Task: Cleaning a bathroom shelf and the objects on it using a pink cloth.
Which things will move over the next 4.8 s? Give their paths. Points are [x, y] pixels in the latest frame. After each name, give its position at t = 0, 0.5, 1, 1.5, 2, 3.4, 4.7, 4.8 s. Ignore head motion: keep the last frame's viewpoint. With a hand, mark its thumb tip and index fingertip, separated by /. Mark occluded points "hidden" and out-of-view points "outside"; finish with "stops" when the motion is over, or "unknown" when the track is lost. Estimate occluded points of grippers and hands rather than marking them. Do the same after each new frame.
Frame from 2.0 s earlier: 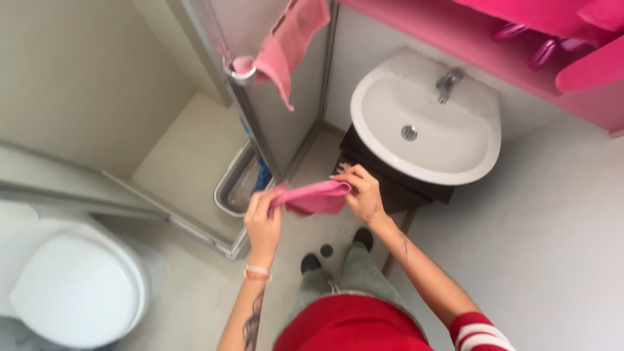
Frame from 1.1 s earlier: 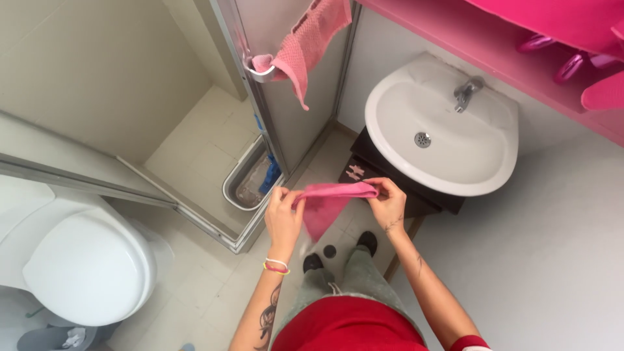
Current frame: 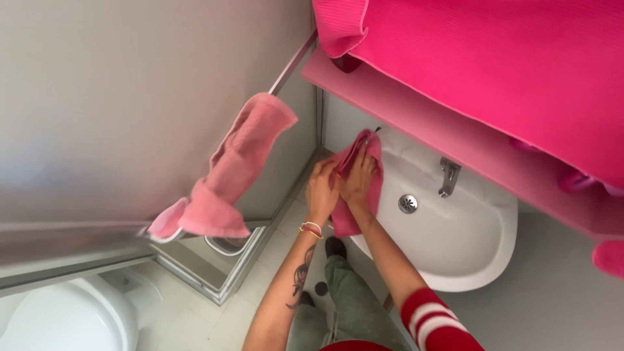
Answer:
pink cleaning cloth: [357, 181] [359, 201] [384, 279] [346, 251] [391, 192] [415, 98] [389, 90] [387, 96]
dark red soap pump bottle: [345, 61] [345, 61] [345, 61] [345, 61] [345, 61] [345, 61] [338, 23] [340, 28]
left hand: [336, 174]/[336, 162] [307, 200]/[308, 185] [308, 258]/[312, 247] [316, 269]/[323, 241] [365, 214]/[376, 180] [388, 65]/[386, 19] [338, 29]/outside [339, 47]/outside
right hand: [334, 170]/[365, 142] [331, 187]/[335, 163] [356, 282]/[358, 255] [316, 285]/[352, 258] [360, 216]/[382, 194] [397, 103]/[392, 90] [395, 79]/[395, 71] [405, 75]/[401, 81]

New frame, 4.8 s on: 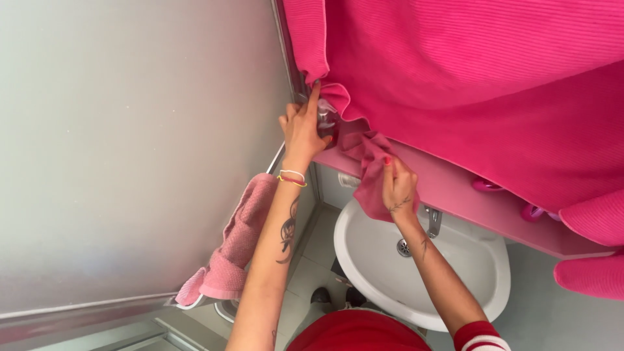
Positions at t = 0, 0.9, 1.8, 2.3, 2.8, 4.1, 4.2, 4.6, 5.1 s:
pink cleaning cloth: [373, 175] [385, 225] [412, 242] [391, 230] [398, 258] [367, 273] [363, 287] [346, 280] [344, 277]
dark red soap pump bottle: [326, 121] [371, 222] [378, 221] [377, 220] [377, 224] [343, 251] [337, 259] [339, 250] [332, 263]
left hand: [327, 140]/[314, 84] [384, 234]/[380, 208] [385, 254]/[394, 214] [392, 204]/[391, 200] [388, 197]/[368, 167] [339, 240]/[340, 234] [331, 242]/[332, 232] [337, 279]/[320, 239] [335, 307]/[319, 259]
right hand: [385, 159]/[383, 160] [385, 196]/[375, 180] [392, 266]/[383, 208] [398, 242]/[403, 212] [405, 238]/[390, 202] [362, 242]/[349, 226] [348, 258]/[333, 244] [360, 262]/[357, 236] [364, 256]/[346, 235]

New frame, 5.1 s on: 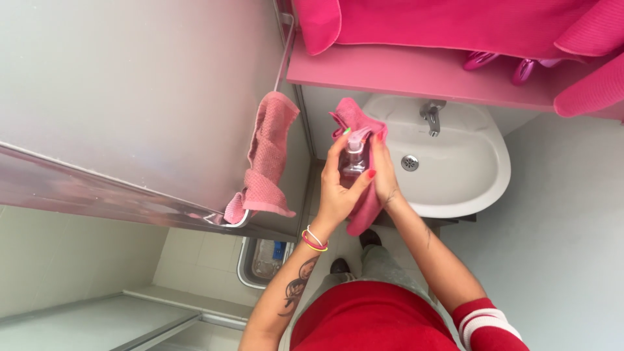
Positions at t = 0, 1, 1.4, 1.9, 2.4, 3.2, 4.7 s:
pink cleaning cloth: [368, 166] [388, 151] [359, 145] [362, 165] [378, 163] [396, 196] [413, 80]
dark red soap pump bottle: [354, 159] [354, 159] [352, 161] [358, 184] [364, 165] [372, 151] [399, 139]
left hand: [371, 171]/[346, 134] [369, 170]/[348, 150] [353, 182]/[342, 165] [369, 199]/[360, 176] [371, 180]/[352, 154] [379, 166]/[362, 149] [329, 80]/[331, 58]
right hand: [382, 135]/[359, 131] [423, 143]/[399, 132] [349, 171]/[367, 127] [357, 168]/[351, 152] [390, 150]/[377, 142] [410, 165]/[407, 181] [391, 101]/[404, 73]

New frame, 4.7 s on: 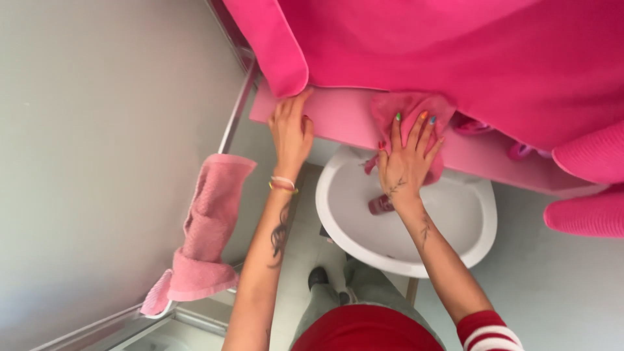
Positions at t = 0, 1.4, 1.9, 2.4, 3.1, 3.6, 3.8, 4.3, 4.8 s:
pink cleaning cloth: [409, 125] [357, 122] [365, 119] [361, 123] [383, 127] [356, 121] [365, 124] [361, 126] [339, 115]
left hand: [305, 117]/[309, 91] [272, 86]/[275, 67] [276, 87]/[273, 64] [280, 89]/[273, 63] [270, 95]/[265, 68] [275, 100]/[272, 74] [276, 98]/[271, 73] [272, 96]/[270, 77] [279, 89]/[270, 71]
right hand: [379, 145]/[398, 115] [302, 119]/[293, 90] [314, 121]/[304, 93] [313, 121]/[296, 94] [349, 134]/[334, 106] [308, 121]/[294, 96] [329, 127]/[314, 99] [317, 138]/[304, 113] [283, 126]/[273, 103]

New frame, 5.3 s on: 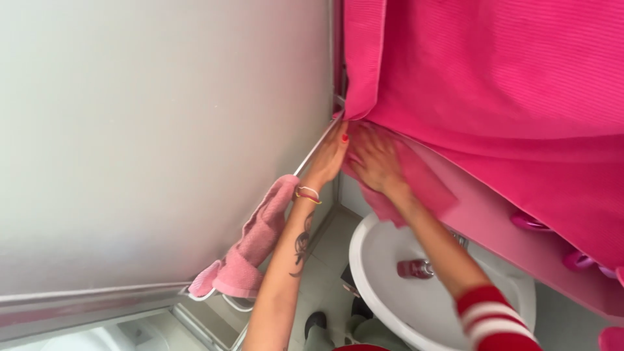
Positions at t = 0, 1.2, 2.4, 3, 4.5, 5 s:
pink cleaning cloth: [406, 175] [404, 185] [444, 200] [440, 211] [468, 251] [466, 332]
left hand: [346, 135]/[344, 118] [355, 142]/[353, 122] [365, 147]/[362, 125] [359, 143]/[366, 139] [382, 261]/[385, 244] [417, 280]/[425, 253]
right hand: [351, 164]/[353, 134] [361, 164]/[366, 136] [405, 179]/[407, 152] [407, 232]/[409, 187] [480, 252]/[481, 229] [494, 340]/[501, 323]

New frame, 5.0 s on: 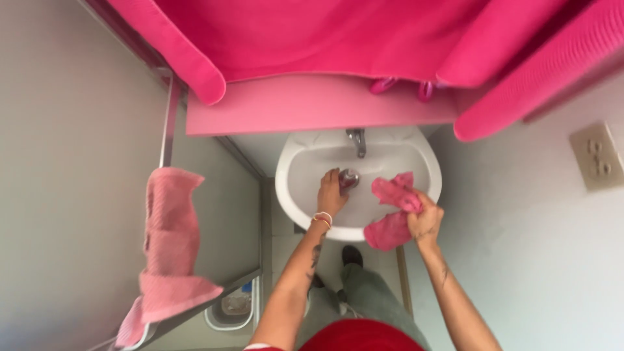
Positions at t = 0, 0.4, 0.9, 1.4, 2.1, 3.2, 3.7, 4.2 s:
pink cleaning cloth: [393, 210] [387, 199] [272, 123] [283, 141] [283, 141] [289, 119] [348, 135] [409, 144]
dark red soap pump bottle: [346, 180] [348, 180] [216, 180] [176, 140] [225, 127] [177, 59] [183, 54] [183, 54]
left hand: [347, 195]/[339, 170] [353, 190]/[344, 169] [244, 180]/[209, 165] [209, 143]/[170, 124] [257, 140]/[225, 110] [207, 70]/[167, 54] [302, 109]/[298, 96] [392, 102]/[409, 87]
right hand: [414, 201]/[411, 185] [404, 188]/[396, 171] [275, 125]/[267, 98] [239, 163]/[229, 155] [293, 116]/[270, 116] [295, 96]/[294, 87] [364, 117]/[358, 122] [418, 134]/[428, 120]

